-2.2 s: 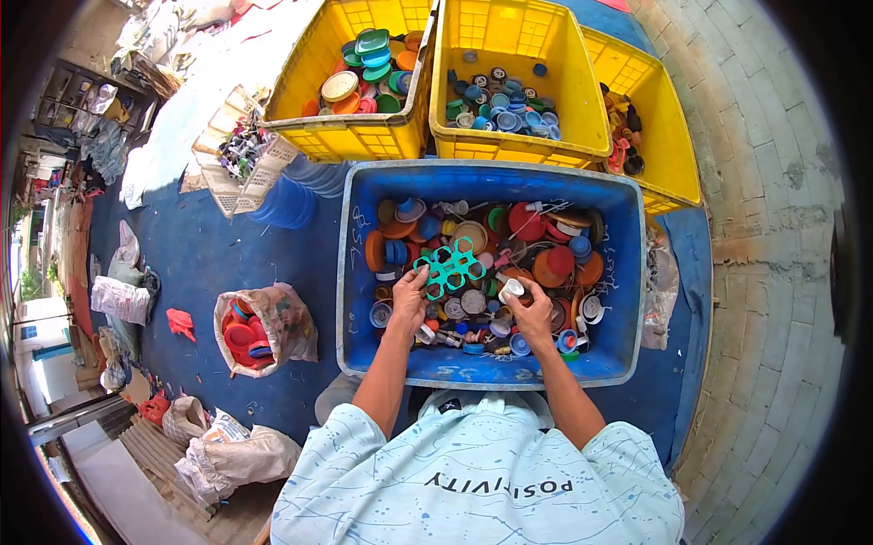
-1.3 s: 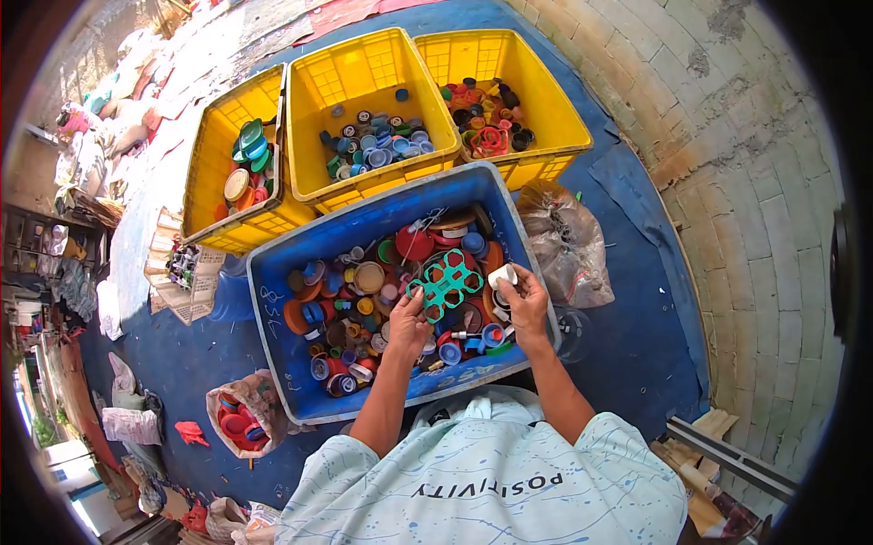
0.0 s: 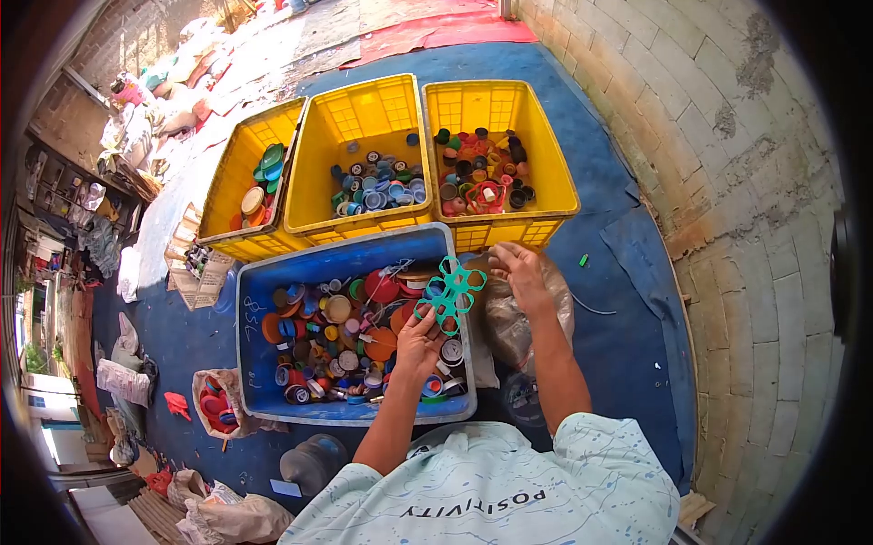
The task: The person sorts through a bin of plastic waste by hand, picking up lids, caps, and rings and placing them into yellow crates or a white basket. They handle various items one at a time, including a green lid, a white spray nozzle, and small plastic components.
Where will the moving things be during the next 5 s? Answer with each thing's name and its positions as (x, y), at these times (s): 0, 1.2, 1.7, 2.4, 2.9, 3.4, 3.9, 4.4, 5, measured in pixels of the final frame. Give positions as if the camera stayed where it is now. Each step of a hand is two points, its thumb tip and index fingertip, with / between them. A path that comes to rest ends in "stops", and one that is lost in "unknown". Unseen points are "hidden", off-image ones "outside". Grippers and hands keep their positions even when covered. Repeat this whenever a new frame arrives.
green plastic ring frame: (452, 293) (539, 427) (528, 399) (528, 399) hidden hidden hidden hidden hidden
blue screw cap: (284, 328) (284, 328) (284, 328) (284, 328) (284, 328) (272, 327) (261, 326) (305, 321) (325, 334)
left hand: (431, 312)/(431, 306) (531, 445)/(525, 442) (528, 436)/(529, 436) (388, 388)/(399, 383) (251, 382)/(256, 380) (243, 389)/(248, 386) (250, 369)/(256, 368) (292, 329)/(281, 322) (296, 324)/(283, 317)
right hand: (500, 247)/(496, 245) (560, 453)/(559, 452) (531, 449)/(531, 451) (496, 322)/(499, 312) (297, 352)/(302, 343) (277, 336)/(268, 320) (272, 332)/(271, 312) (311, 327)/(328, 315) (333, 338)/(347, 333)

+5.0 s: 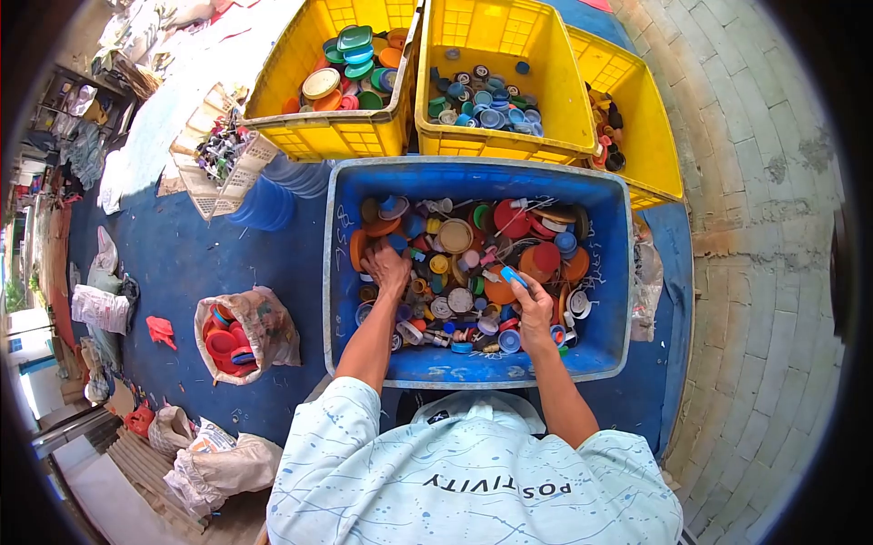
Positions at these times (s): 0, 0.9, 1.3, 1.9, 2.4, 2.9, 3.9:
blue screw cap: (513, 278) (539, 172) hidden hidden hidden hidden hidden
darker blue screw cap: (396, 244) (488, 149) hidden hidden hidden hidden hidden
left hand: (404, 251)/(385, 238) (478, 137)/(491, 140) (470, 112)/(470, 112) (437, 289)/(436, 292) (427, 303)/(431, 305) (423, 310)/(426, 311) (441, 272)/(439, 254)
right hand: (515, 282)/(516, 276) (563, 169)/(541, 170) (575, 149)/(566, 145) (513, 284)/(515, 281) (482, 272)/(482, 259) (474, 270)/(474, 250) (559, 283)/(535, 277)

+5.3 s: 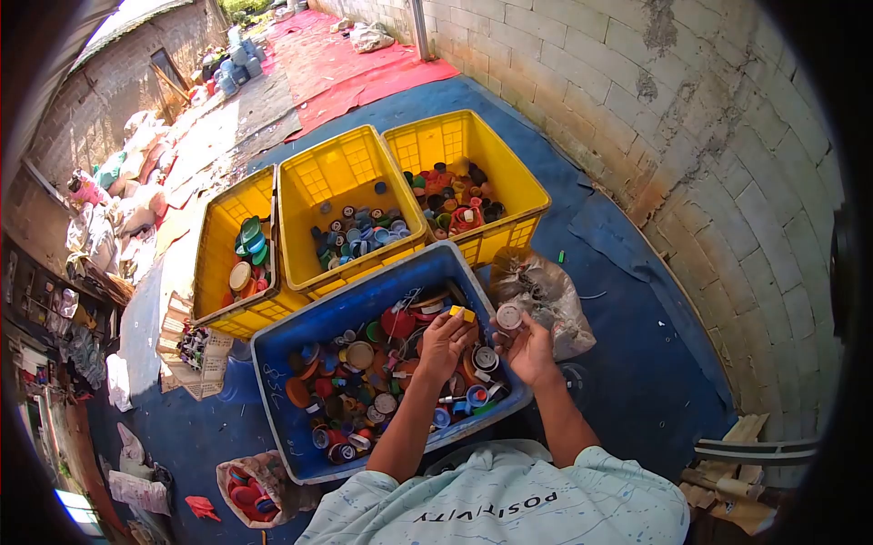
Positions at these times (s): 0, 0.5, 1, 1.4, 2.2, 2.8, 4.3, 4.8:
pale pinkish-white cap: (509, 316) (541, 239) hidden hidden hidden hidden hidden hidden
red round lid: (437, 336) (437, 336) (437, 336) (437, 336) (437, 336) (439, 330) (466, 355) (438, 349)
large orange lid: (431, 348) (431, 348) (431, 348) (431, 348) (431, 348) (431, 348) (431, 348) (406, 363)
left hand: (457, 313)/(459, 312) (506, 225)/(506, 231) (422, 250)/(421, 253) (401, 354)/(403, 361) (381, 380)/(383, 384) (410, 350)/(406, 351) (433, 356)/(426, 350) (398, 377)/(388, 381)
right hand: (526, 312)/(506, 311) (552, 233)/(538, 237) (533, 238)/(527, 240) (489, 296)/(487, 290) (439, 338)/(450, 329) (448, 327)/(450, 330) (476, 350)/(476, 352) (447, 345)/(449, 345)

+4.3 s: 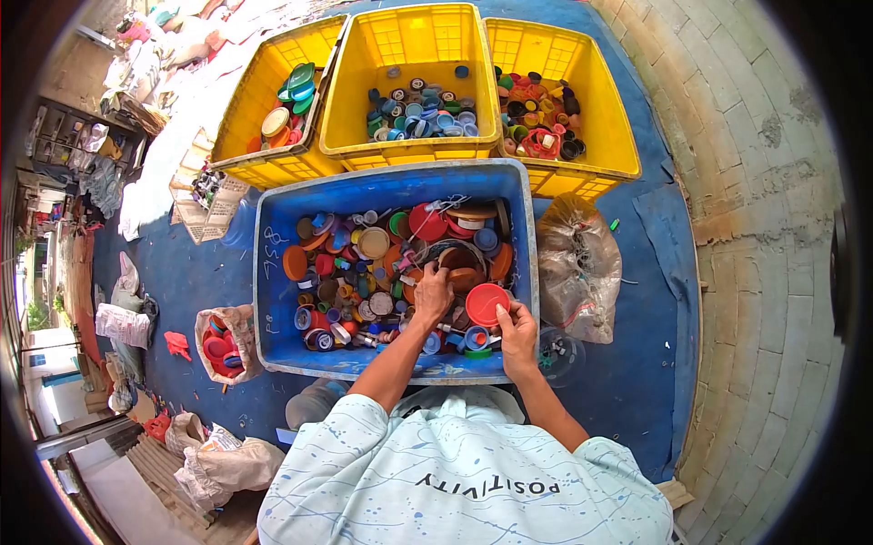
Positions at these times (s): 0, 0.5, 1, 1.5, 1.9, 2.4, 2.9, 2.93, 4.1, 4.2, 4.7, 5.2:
red round lid: (487, 304) (467, 280) (327, 326) (259, 377) (232, 337) (240, 277) (232, 212) (231, 206) (302, 117) (302, 117) (302, 117) hidden
large orange lid: (460, 262) (419, 276) (301, 373) (244, 413) (223, 367) (208, 271) (216, 200) (215, 195) (287, 108) stops
left hand: (450, 280)/(446, 271) (404, 296)/(391, 295) (272, 415)/(280, 406) (226, 443)/(229, 437) (200, 390)/(202, 386) (174, 285)/(179, 282) (174, 203)/(181, 201) (173, 197)/(180, 196) (223, 125)/(228, 128) (218, 134)/(221, 136) (195, 215)/(191, 221) (212, 254)/(210, 266)
right hand: (501, 306)/(499, 306) (472, 287)/(474, 288) (308, 353)/(312, 349) (237, 403)/(241, 399) (207, 355)/(211, 351) (206, 286)/(211, 283) (194, 212)/(199, 209) (193, 207)/(197, 204) (249, 124)/(254, 126) (237, 131)/(243, 131) (197, 226)/(199, 230) (219, 322)/(217, 332)

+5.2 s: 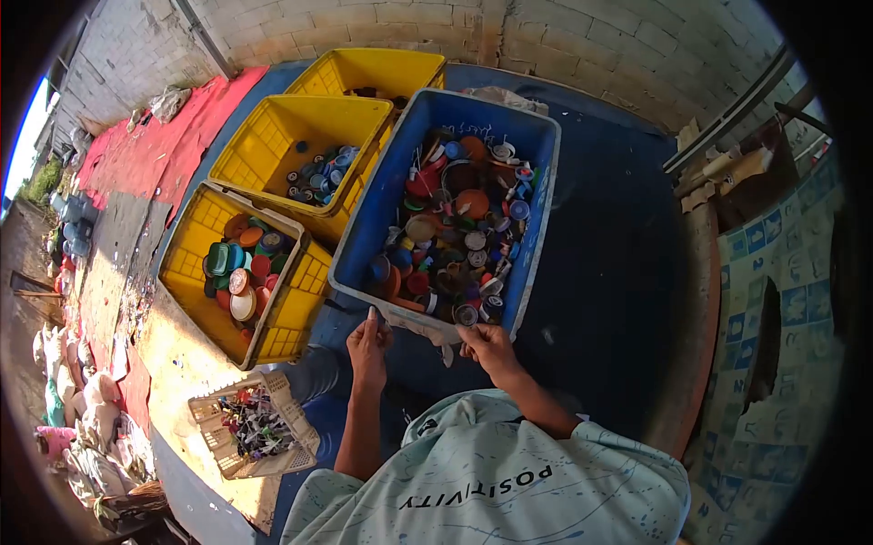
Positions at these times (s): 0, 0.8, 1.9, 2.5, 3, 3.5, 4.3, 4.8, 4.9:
silvery round lid: hidden hidden hidden (469, 170) (490, 160) (475, 168) (357, 114) hidden hidden
silvery white round lid: hidden hidden hidden hidden hidden (455, 201) (348, 127) hidden hidden
left hand: (370, 314)/(380, 332) (471, 267)/(472, 269) (470, 295)/(469, 292) (465, 233)/(465, 241) (458, 231)/(467, 238) (459, 203)/(459, 207) (344, 138)/(349, 143) (439, 227)/(443, 227) (447, 230)/(452, 231)
right hand: (459, 324)/(467, 346) (552, 204)/(554, 210) (472, 253)/(462, 252) (469, 167)/(469, 169) (491, 154)/(488, 159) (479, 161)/(475, 165) (378, 106)/(376, 111) (467, 169)/(464, 167) (475, 183)/(469, 180)

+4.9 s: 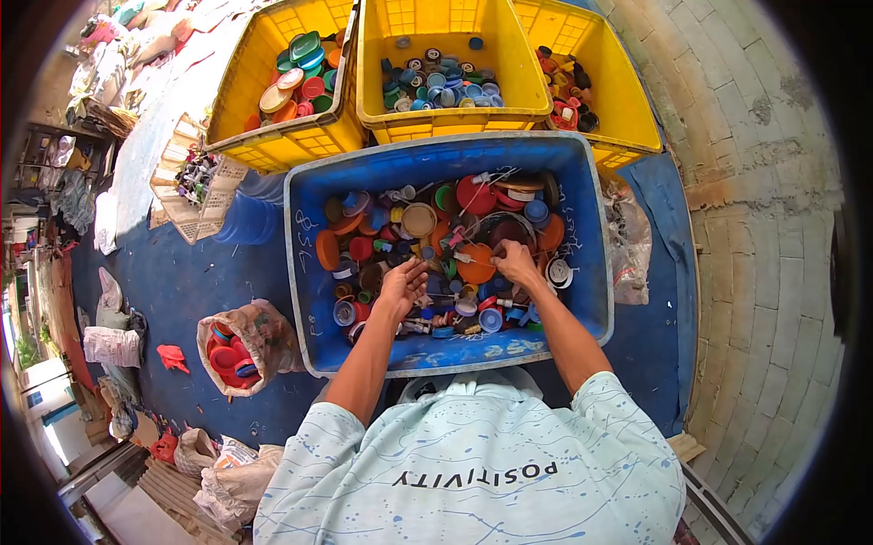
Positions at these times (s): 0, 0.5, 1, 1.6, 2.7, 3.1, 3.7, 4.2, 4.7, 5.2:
white spray nozzle: (462, 258) (462, 258) (525, 247) (535, 263) (547, 264) (547, 265) (395, 297) (254, 359) (203, 332) (166, 250)
black pump with white tube: hidden hidden hidden hidden hidden (478, 234) (364, 323) (242, 395) (193, 356) (160, 265)
left hand: (412, 258)/(418, 262) (414, 266)/(417, 269) (439, 261)/(438, 246) (447, 255)/(441, 246) (486, 244)/(472, 233) (491, 243)/(475, 237) (369, 331)/(373, 323) (244, 399)/(247, 393) (192, 360)/(196, 356) (159, 270)/(163, 268)
right hand: (493, 261)/(497, 251) (479, 268)/(480, 261) (518, 261)/(519, 264) (526, 279)/(525, 277) (539, 278)/(538, 278) (538, 282)/(536, 280) (402, 319)/(397, 320) (262, 371)/(265, 367) (207, 343)/(211, 341) (167, 260)/(169, 261)

